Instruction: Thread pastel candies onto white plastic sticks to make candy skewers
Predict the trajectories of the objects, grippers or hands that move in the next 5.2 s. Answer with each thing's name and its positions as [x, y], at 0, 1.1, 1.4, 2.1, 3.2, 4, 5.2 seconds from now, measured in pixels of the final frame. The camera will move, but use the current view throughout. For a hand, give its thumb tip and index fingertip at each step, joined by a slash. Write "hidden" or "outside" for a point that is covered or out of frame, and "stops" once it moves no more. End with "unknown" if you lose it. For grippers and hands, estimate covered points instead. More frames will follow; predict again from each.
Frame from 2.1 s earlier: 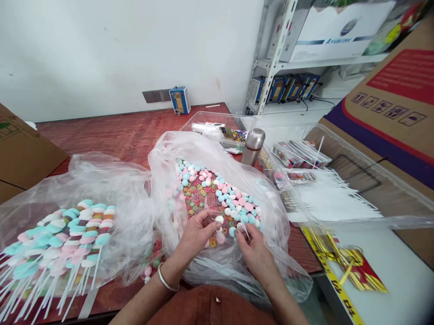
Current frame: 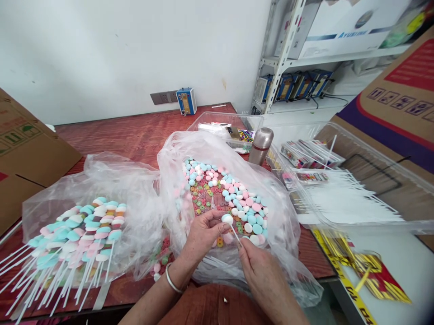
white plastic stick: [237, 237] [264, 240] [263, 251] [256, 244] [254, 249] [246, 245] [253, 205]
white and blue candy: [227, 219] [255, 238] [255, 240] [249, 229] [246, 239] [243, 232] hidden
left hand: [231, 223]/[228, 217] [237, 228]/[241, 231] [234, 223]/[237, 221] [231, 219]/[236, 215] [237, 224]/[237, 224] [241, 220]/[252, 231] [241, 202]/[241, 197]
right hand: [240, 245]/[237, 256] [263, 241]/[262, 253] [264, 255]/[264, 270] [259, 253]/[258, 265] [260, 259]/[257, 272] [247, 252]/[239, 252] [244, 200]/[238, 202]

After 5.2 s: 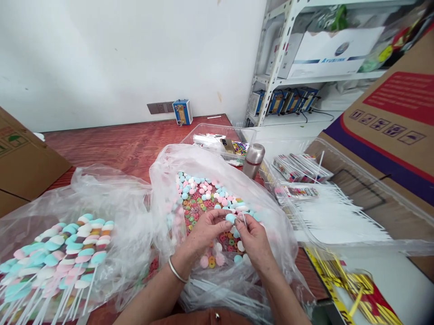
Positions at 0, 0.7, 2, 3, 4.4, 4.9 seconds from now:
white plastic stick: [245, 222] [236, 240] [236, 235] [234, 245] [227, 241] [225, 232]
orange gummy ring: hidden [230, 225] [231, 221] [228, 233] [221, 228] hidden
pastel blue candy: [231, 218] [222, 208] [228, 216] [225, 227] [219, 224] [227, 229]
left hand: [232, 221]/[233, 214] [224, 213]/[223, 204] [199, 205]/[206, 205] [219, 225]/[223, 222] [217, 212]/[217, 212] unknown
right hand: [236, 218]/[231, 218] [235, 241]/[229, 254] [234, 232]/[234, 245] [232, 245]/[236, 259] [230, 244]/[221, 240] [231, 241]/[224, 250]

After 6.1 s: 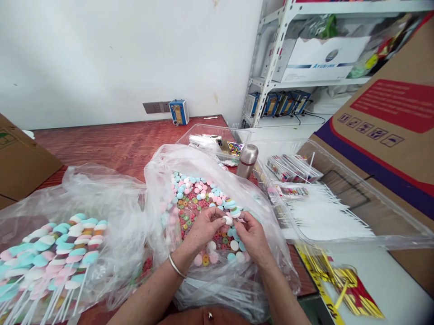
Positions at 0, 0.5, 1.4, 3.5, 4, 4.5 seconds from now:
white plastic stick: [238, 218] [240, 219] [237, 247] [209, 241] hidden hidden
white and blue candy: [235, 213] [239, 211] [234, 241] [209, 244] hidden hidden
orange gummy ring: [233, 209] [237, 206] [231, 234] hidden hidden hidden
pastel blue candy: [231, 205] [237, 201] [228, 228] hidden hidden hidden
small gummy ring: [229, 200] [235, 198] [226, 222] hidden hidden hidden
white and pink candy: [228, 219] [230, 218] [219, 208] [196, 215] hidden hidden
left hand: [231, 219]/[226, 217] [234, 223]/[230, 217] [222, 214]/[220, 204] [197, 209]/[205, 214] [32, 212]/[31, 214] [48, 216]/[22, 215]
right hand: [232, 220]/[230, 218] [233, 218]/[233, 218] [238, 244]/[236, 258] unknown

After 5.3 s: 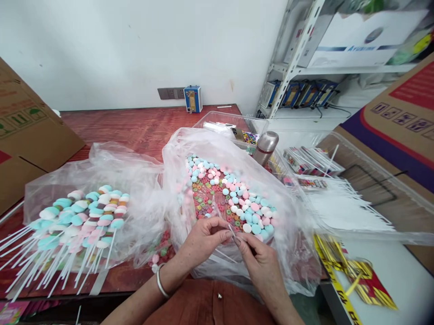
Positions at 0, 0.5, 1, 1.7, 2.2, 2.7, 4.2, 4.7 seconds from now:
white plastic stick: [234, 235] [252, 253] [267, 228] [267, 221] [263, 230] [266, 226] [247, 229] [250, 219]
pastel blue candy: hidden hidden hidden [255, 215] [252, 216] [253, 216] [241, 213] [248, 212]
left hand: [234, 233]/[235, 234] [241, 271]/[266, 281] [248, 220]/[255, 218] [255, 215]/[257, 212] [252, 217]/[257, 217] [258, 218]/[255, 212] [241, 219]/[244, 212] [220, 205]/[228, 201]
right hand: [238, 236]/[228, 238] [253, 232]/[241, 231] [266, 228]/[261, 224] [253, 216]/[256, 219] [257, 226]/[254, 219] [255, 221]/[254, 220] [249, 234]/[244, 245] [251, 218]/[251, 228]

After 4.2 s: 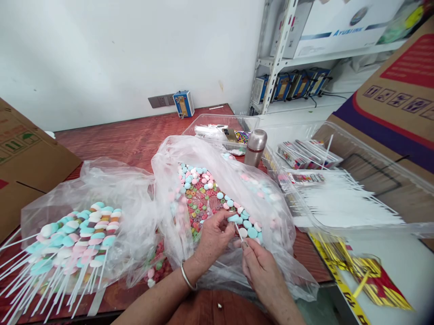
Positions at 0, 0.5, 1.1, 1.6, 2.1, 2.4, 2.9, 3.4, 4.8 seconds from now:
white plastic stick: [240, 236] [245, 223] [244, 222] [243, 221] [239, 227] [237, 229] [232, 229] [228, 230] [239, 232]
pastel blue candy: [234, 218] [243, 216] [237, 210] [237, 215] [233, 221] [233, 222] [229, 222] [227, 223] [236, 226]
left hand: [234, 224]/[238, 217] [214, 211]/[221, 206] [219, 206]/[222, 207] [218, 201]/[218, 198] [221, 204]/[220, 202] [220, 205]/[221, 204] [225, 207]/[223, 204] [223, 208]/[221, 206] [226, 212]/[229, 209]
right hand: [241, 241]/[238, 253] [245, 222]/[247, 233] [240, 213]/[246, 221] [242, 220]/[250, 236] [240, 227]/[243, 242] [238, 229]/[233, 241] [230, 231]/[229, 242] [228, 232]/[227, 243] [239, 233]/[242, 246]

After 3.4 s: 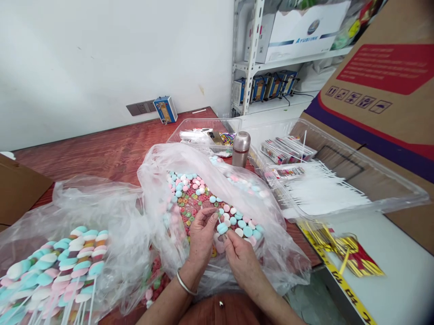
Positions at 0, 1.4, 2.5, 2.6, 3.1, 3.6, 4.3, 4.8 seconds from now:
white plastic stick: [224, 234] [235, 234] [236, 235] [236, 235] [242, 231] [236, 220] [248, 202] [241, 206]
pastel blue candy: [222, 227] [231, 229] [231, 229] [232, 229] [237, 224] [232, 214] [242, 199] [236, 202]
pale gummy ring: [218, 213] [221, 215] [223, 215] [223, 215] [227, 215] [225, 210] [238, 195] [231, 198]
left hand: [217, 213]/[214, 211] [221, 216]/[223, 213] [223, 215]/[220, 212] [224, 215]/[220, 212] [226, 212]/[227, 212] [227, 210]/[228, 210] [225, 210]/[233, 207] [224, 207]/[225, 210]
right hand: [225, 236]/[224, 247] [235, 235]/[240, 248] [235, 234]/[232, 245] [235, 234]/[232, 245] [242, 234]/[240, 242] [239, 220]/[235, 226] [249, 204]/[246, 211] [240, 207]/[243, 218]

